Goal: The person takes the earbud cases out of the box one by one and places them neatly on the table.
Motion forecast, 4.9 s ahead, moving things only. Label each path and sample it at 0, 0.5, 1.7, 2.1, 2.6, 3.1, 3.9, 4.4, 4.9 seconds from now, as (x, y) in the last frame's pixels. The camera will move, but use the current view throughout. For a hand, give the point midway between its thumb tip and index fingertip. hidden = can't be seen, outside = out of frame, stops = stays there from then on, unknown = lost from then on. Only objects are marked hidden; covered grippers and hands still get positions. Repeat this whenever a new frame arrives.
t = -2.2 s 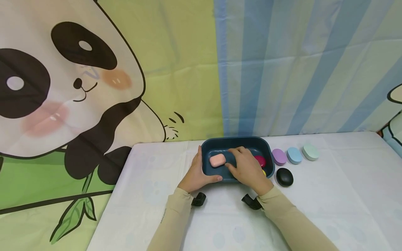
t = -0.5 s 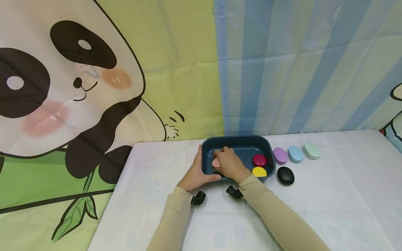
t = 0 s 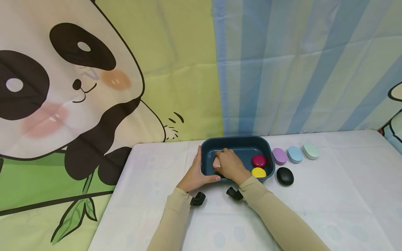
light pink earbud case: (217, 162) (218, 161) (234, 161) (241, 163) (253, 164) (270, 168) (292, 172) (298, 174) (300, 176)
right hand: (213, 163) (215, 161) (230, 161) (238, 162) (250, 165) (267, 168) (289, 173) (295, 175) (297, 175)

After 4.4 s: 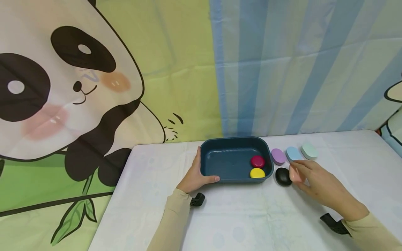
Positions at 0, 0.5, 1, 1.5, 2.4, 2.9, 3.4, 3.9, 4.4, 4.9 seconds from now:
magenta round earbud case: (258, 162) (258, 162) (258, 162) (258, 162) (258, 162) (258, 162) hidden hidden hidden (248, 159)
right hand: (293, 175) (296, 175) (296, 177) (295, 175) (266, 160) (251, 158) (246, 160) (248, 163) (251, 164) (249, 166)

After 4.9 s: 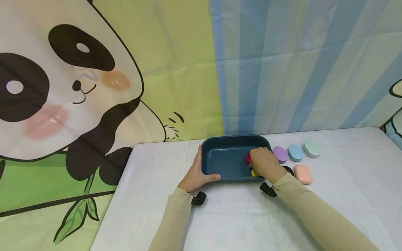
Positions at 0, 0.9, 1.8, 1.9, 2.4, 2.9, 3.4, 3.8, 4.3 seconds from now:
magenta round earbud case: (249, 158) (248, 156) (260, 157) (262, 157) (274, 158) (287, 160) (303, 164) (316, 167) (321, 169)
right hand: (250, 165) (248, 158) (259, 159) (260, 159) (273, 161) (286, 162) (303, 166) (315, 171) (320, 172)

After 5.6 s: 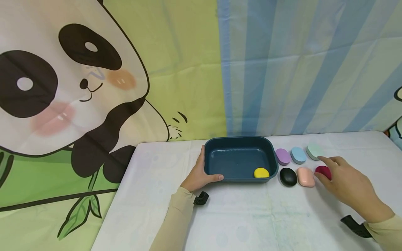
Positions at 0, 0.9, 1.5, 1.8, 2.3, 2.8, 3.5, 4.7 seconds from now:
yellow round earbud case: (261, 173) (261, 173) (261, 173) (261, 173) (261, 172) (255, 171) (253, 169) (264, 160)
right hand: (317, 170) (279, 157) (264, 161) (258, 163) (258, 169) (253, 172) (252, 172) (262, 164)

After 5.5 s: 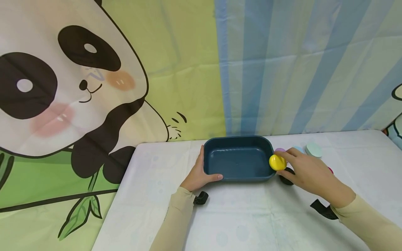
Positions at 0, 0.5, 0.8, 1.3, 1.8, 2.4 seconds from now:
yellow round earbud case: (278, 162) (287, 170) (292, 178) (291, 189) (292, 195) (291, 197)
right hand: (277, 166) (286, 173) (291, 183) (290, 193) (290, 200) (290, 201)

